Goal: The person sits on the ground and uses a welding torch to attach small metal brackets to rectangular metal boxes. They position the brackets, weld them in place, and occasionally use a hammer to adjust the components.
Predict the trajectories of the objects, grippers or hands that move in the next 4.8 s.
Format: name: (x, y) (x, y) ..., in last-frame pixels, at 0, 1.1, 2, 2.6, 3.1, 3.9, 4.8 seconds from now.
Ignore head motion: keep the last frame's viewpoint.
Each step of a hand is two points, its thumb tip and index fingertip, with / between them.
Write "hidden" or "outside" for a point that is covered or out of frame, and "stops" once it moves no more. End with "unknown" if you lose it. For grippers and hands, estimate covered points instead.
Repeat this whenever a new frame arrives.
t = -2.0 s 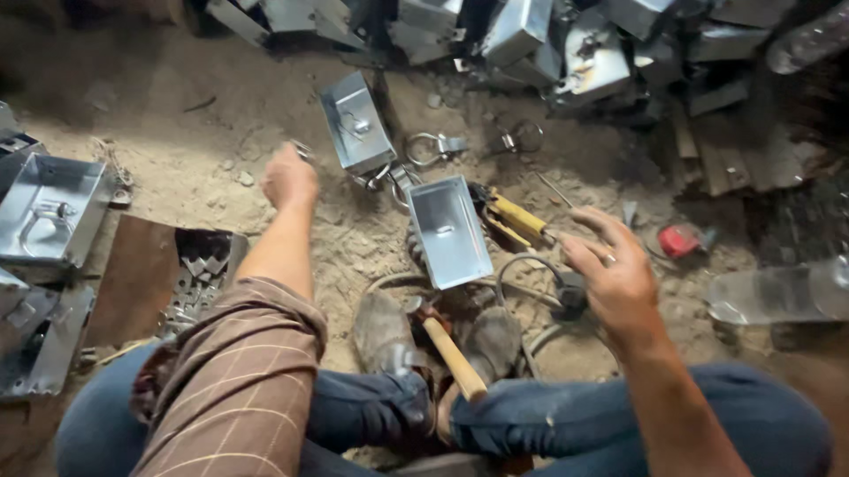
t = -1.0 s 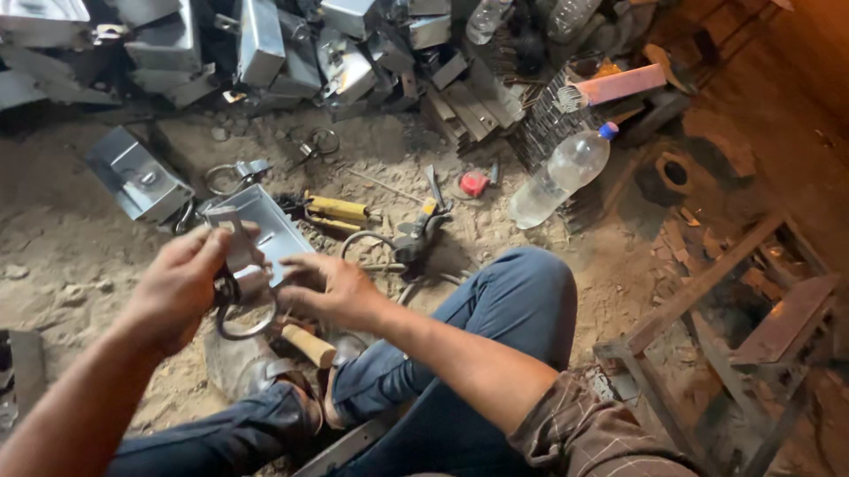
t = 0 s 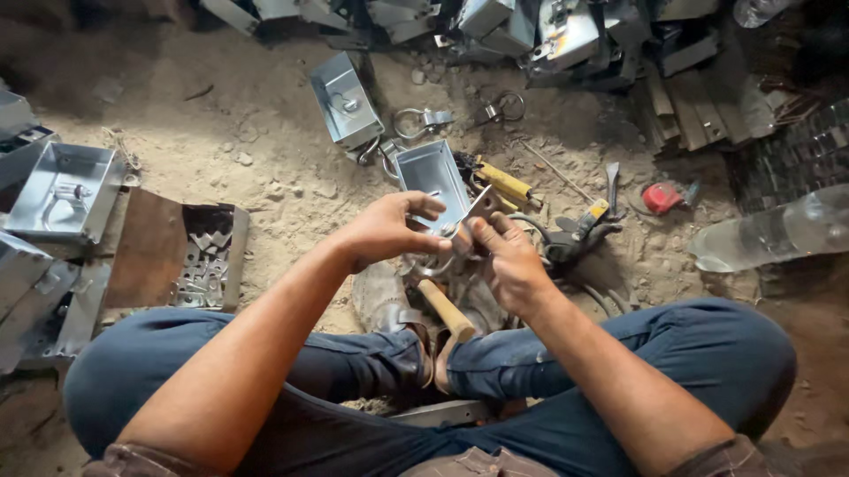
open rectangular metal box: (434, 183) (434, 183) (434, 183) (421, 208) (420, 208) (427, 205) (420, 210)
metal ring latch with bracket: (464, 236) (383, 178) (420, 189) (426, 200) stops
wooden-handled hammer: (442, 305) (436, 300) (597, 239) (610, 219) (630, 220) (578, 184) (446, 212)
left hand: (445, 243)/(442, 213) (374, 158)/(372, 162) (431, 149)/(425, 147) stops
right hand: (476, 220)/(470, 218) (457, 330)/(457, 309) (567, 256)/(575, 257) (595, 248)/(590, 243) (639, 225)/(605, 214) (503, 207)/(495, 199) (456, 233)/(473, 250)

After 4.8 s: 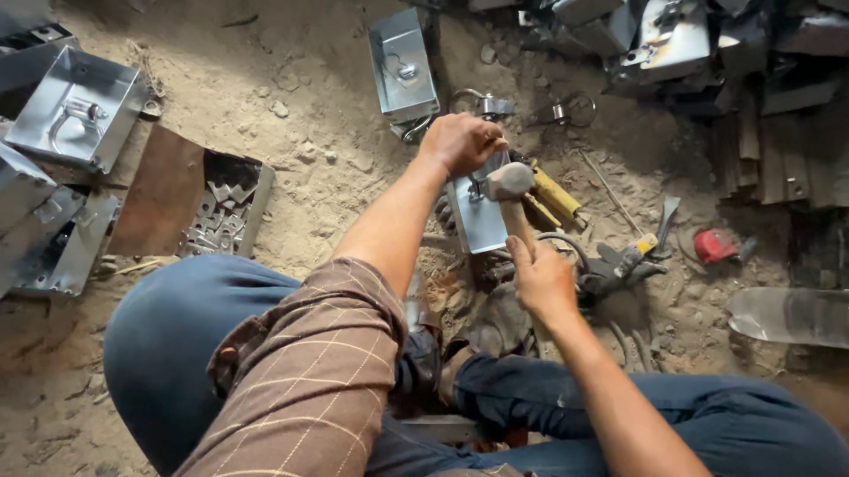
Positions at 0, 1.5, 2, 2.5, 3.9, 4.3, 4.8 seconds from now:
open rectangular metal box: (480, 205) (485, 194) (482, 193) (482, 193) (479, 194) (480, 196) (489, 190)
wooden-handled hammer: (516, 219) (527, 195) (532, 205) (521, 211) (517, 224) (555, 225) (510, 287)
left hand: (505, 145)/(500, 140) (492, 250)/(484, 245) (496, 255)/(487, 244) (492, 256)/(487, 247) (485, 247)/(485, 243) (478, 249)/(481, 240) (495, 229)/(491, 218)
right hand: (511, 239)/(522, 260) (527, 223)/(535, 249) (529, 227)/(527, 251) (518, 234)/(521, 252) (511, 237)/(518, 243) (542, 240)/(534, 261) (495, 292)/(493, 297)

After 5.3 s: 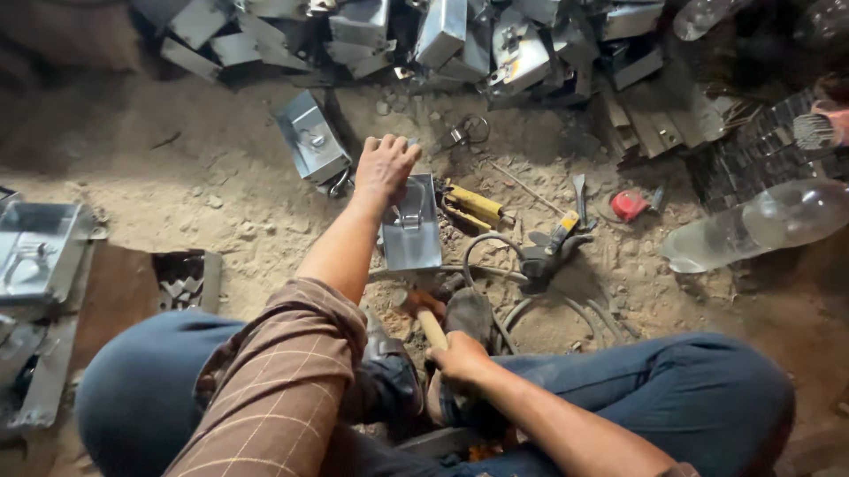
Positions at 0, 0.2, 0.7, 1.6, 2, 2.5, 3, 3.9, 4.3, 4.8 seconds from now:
open rectangular metal box: (411, 223) (417, 221) (411, 210) (392, 183) (381, 213) (383, 211) (384, 205) (373, 199) stops
metal ring latch with bracket: (411, 217) (418, 215) (419, 208) (420, 193) (407, 205) (407, 206) (408, 200) (401, 192) stops
yellow and black welding electrode holder: (553, 244) (553, 244) (553, 244) (553, 244) (557, 241) (550, 244) (576, 213) (516, 284) (495, 294) (494, 292)
left hand: (404, 166)/(411, 157) (406, 167)/(413, 154) (421, 203)/(417, 202) (338, 138)/(348, 164) (315, 182)/(336, 204) (326, 175)/(350, 196) (332, 171)/(341, 196) (323, 162)/(336, 192) (314, 167)/(330, 199) (318, 169)/(335, 202)
right hand: (429, 352)/(443, 353) (433, 351)/(450, 343) (415, 325)/(438, 327) (566, 192)/(572, 196) (562, 218)/(565, 232) (547, 233)/(555, 234) (588, 185)/(579, 184) (497, 298)/(520, 251) (475, 323)/(501, 287) (478, 323)/(503, 285)

